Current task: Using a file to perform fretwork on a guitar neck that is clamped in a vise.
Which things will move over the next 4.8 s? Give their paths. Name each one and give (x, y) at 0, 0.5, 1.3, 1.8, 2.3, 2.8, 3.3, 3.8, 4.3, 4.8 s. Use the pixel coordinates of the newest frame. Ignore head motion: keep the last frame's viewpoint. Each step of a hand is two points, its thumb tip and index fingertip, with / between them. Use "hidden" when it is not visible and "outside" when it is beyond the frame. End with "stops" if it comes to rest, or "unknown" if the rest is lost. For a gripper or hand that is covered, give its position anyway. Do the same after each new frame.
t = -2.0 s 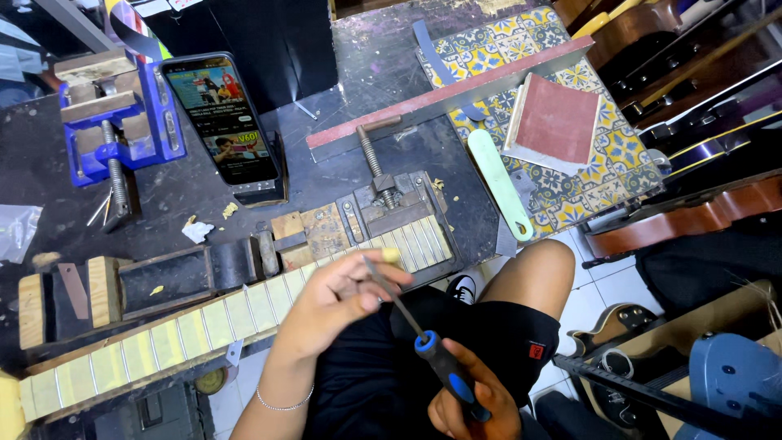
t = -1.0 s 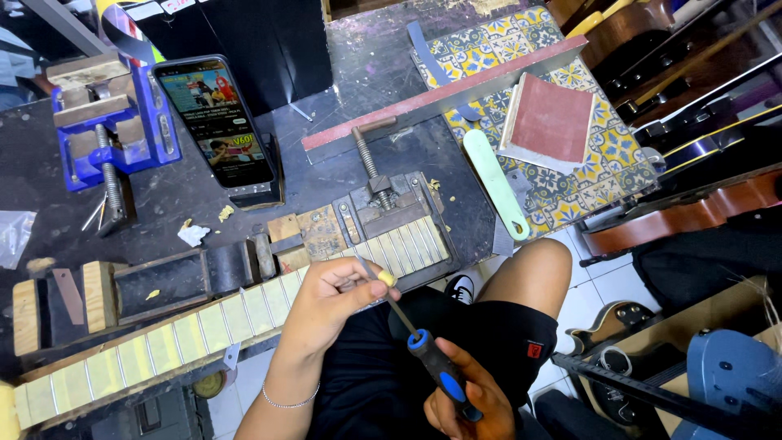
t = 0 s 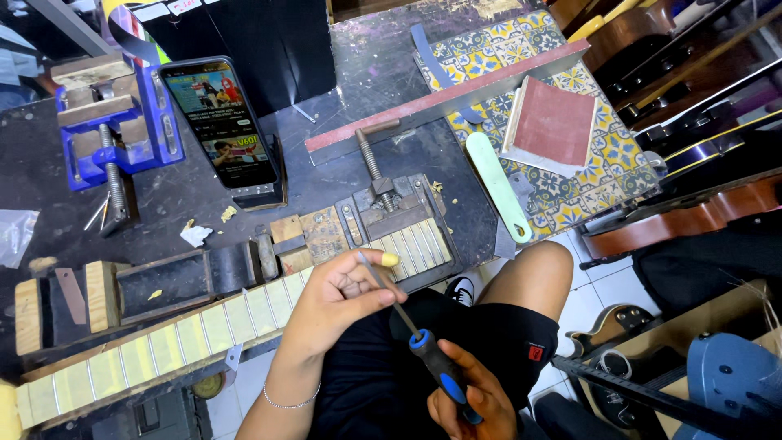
file with black and blue handle: (422, 342) (425, 344) (458, 321) (491, 285) (469, 280) (472, 228) (453, 233) (458, 238) (485, 203) (471, 203)
left hand: (391, 297)/(391, 264) (325, 245)/(311, 223) (346, 259)/(331, 256) (347, 256)/(336, 276) (375, 253)/(341, 278) (425, 249)/(411, 236) (414, 251)/(401, 236) (417, 249)/(405, 230) (415, 250)/(405, 222) (416, 250)/(407, 220)
right hand: (473, 390)/(440, 342) (476, 390)/(444, 343) (485, 383)/(475, 324) (498, 331)/(505, 292) (490, 315)/(486, 284) (495, 262)/(489, 233) (476, 266)/(469, 237) (483, 272)/(476, 243) (491, 246)/(483, 226) (479, 245)/(471, 224)

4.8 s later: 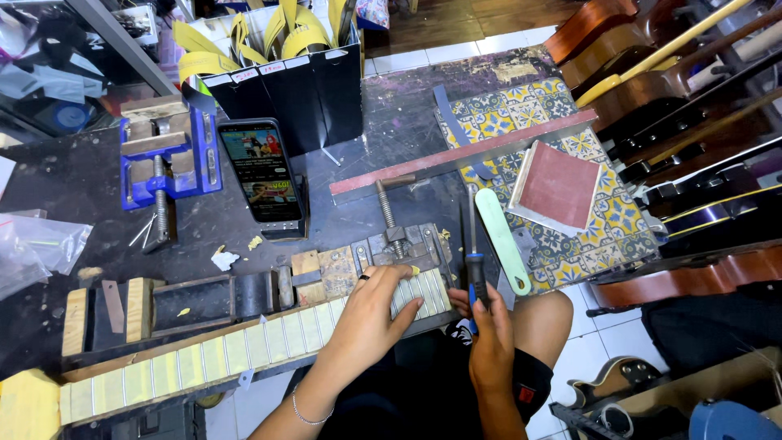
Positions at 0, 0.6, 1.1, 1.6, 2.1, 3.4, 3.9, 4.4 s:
file with black and blue handle: (474, 260) (474, 276) (469, 272) (471, 277) (468, 277) (464, 260) stops
left hand: (420, 302)/(414, 274) (419, 301)/(413, 275) (417, 307)/(411, 278) (413, 327)/(412, 276) stops
right hand: (478, 301)/(473, 278) (478, 318)/(477, 295) (473, 316)/(473, 292) (475, 319)/(475, 296) (473, 320)/(472, 295) (465, 305)/(462, 279) (476, 304)/(464, 283) (479, 304)/(465, 283)

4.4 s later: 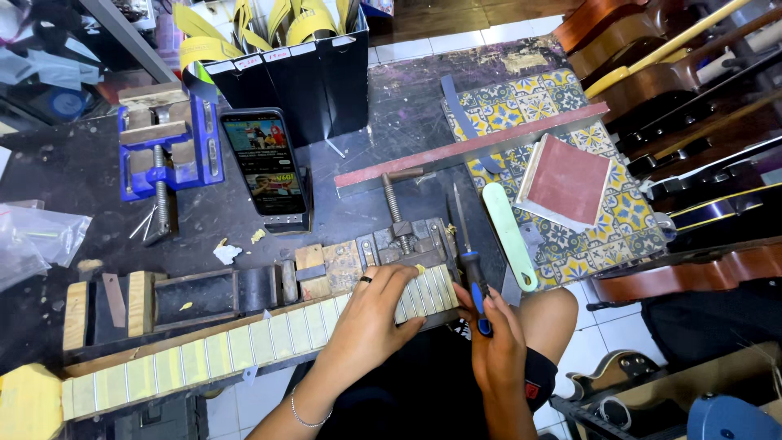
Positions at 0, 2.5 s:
file with black and blue handle: (469, 258) (420, 282)
left hand: (422, 322)/(418, 272) (425, 313)/(437, 295)

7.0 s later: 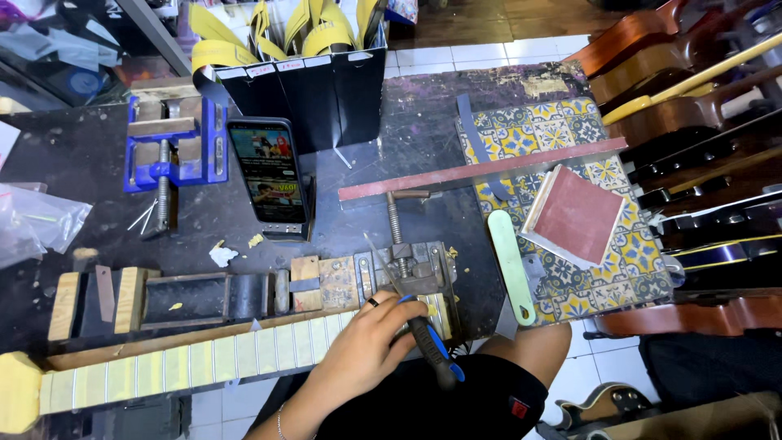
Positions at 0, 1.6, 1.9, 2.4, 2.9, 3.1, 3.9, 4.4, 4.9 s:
file with black and blue handle: (411, 306) (408, 306) (409, 304) (408, 309) (405, 313) (404, 312) (444, 357) (451, 400) (451, 425)
left hand: (416, 334)/(425, 312) (414, 335)/(423, 312) (413, 337)/(423, 314) (412, 340)/(423, 320) (409, 343)/(421, 323) (410, 343)/(420, 322) (398, 359)/(396, 323) (398, 361)/(400, 335) (386, 352)/(410, 351)

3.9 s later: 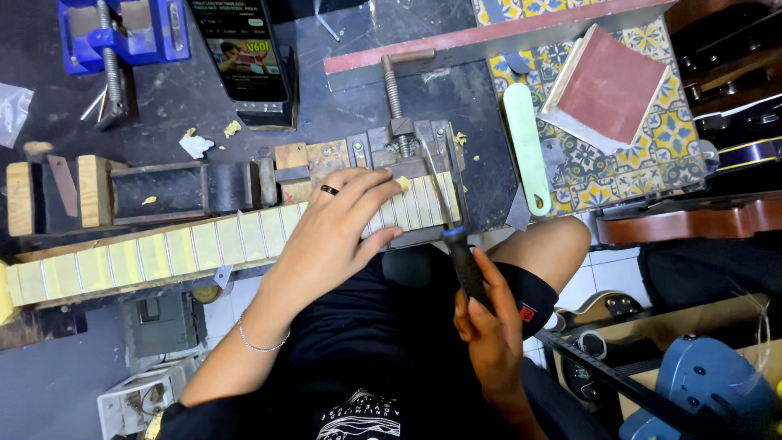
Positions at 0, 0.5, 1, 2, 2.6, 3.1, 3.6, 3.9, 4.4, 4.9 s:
file with black and blue handle: (455, 235) (460, 284) (459, 308) (453, 305) (456, 307) (454, 301) (459, 291) (445, 287) (449, 306) (450, 310)
left hand: (402, 231)/(399, 189) (403, 237)/(404, 208) (388, 229)/(416, 225) (381, 230)/(421, 223) (383, 227)/(420, 222) (381, 228)/(420, 224) (387, 228)/(419, 226) (389, 228)/(421, 227) (375, 228)/(421, 227) (386, 226)/(420, 224)
right hand: (471, 302)/(475, 250) (480, 347)/(480, 298) (484, 372)/(481, 323) (469, 369)/(469, 319) (479, 368)/(474, 320) (475, 362)/(471, 314) (490, 347)/(478, 301) (469, 342)/(461, 297) (466, 364)/(464, 322) (466, 366)/(464, 324)

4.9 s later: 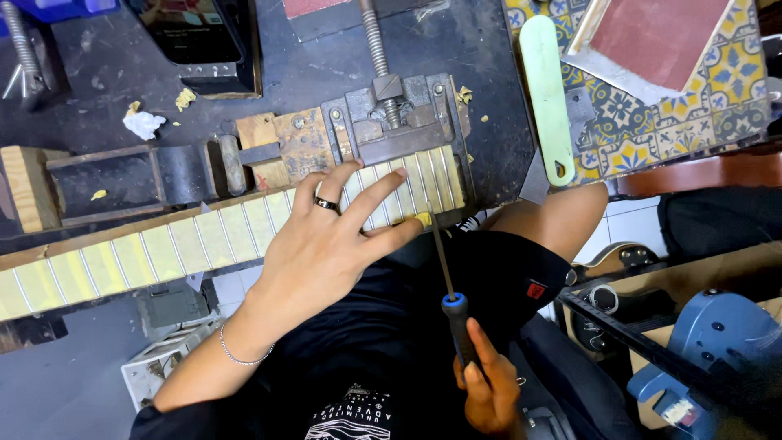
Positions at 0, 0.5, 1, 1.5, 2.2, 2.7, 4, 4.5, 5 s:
file with black and blue handle: (455, 303) (456, 304) (453, 297) (451, 295) (452, 257) (462, 255) (457, 309) (449, 280) (478, 270)
left hand: (372, 223)/(413, 221) (386, 223)/(414, 219) (358, 222)/(414, 221) (369, 227)/(417, 222) (380, 230)/(414, 215) (390, 229)/(406, 212) (379, 238)/(417, 224) (375, 232)/(417, 222) (391, 233)/(414, 220)
right hand: (473, 366)/(470, 319) (478, 365)/(474, 319) (477, 359)/(472, 311) (475, 353)/(469, 304) (488, 318)/(473, 271) (493, 322)/(477, 271) (462, 372)/(469, 335) (456, 348)/(463, 309) (473, 347)/(486, 307)

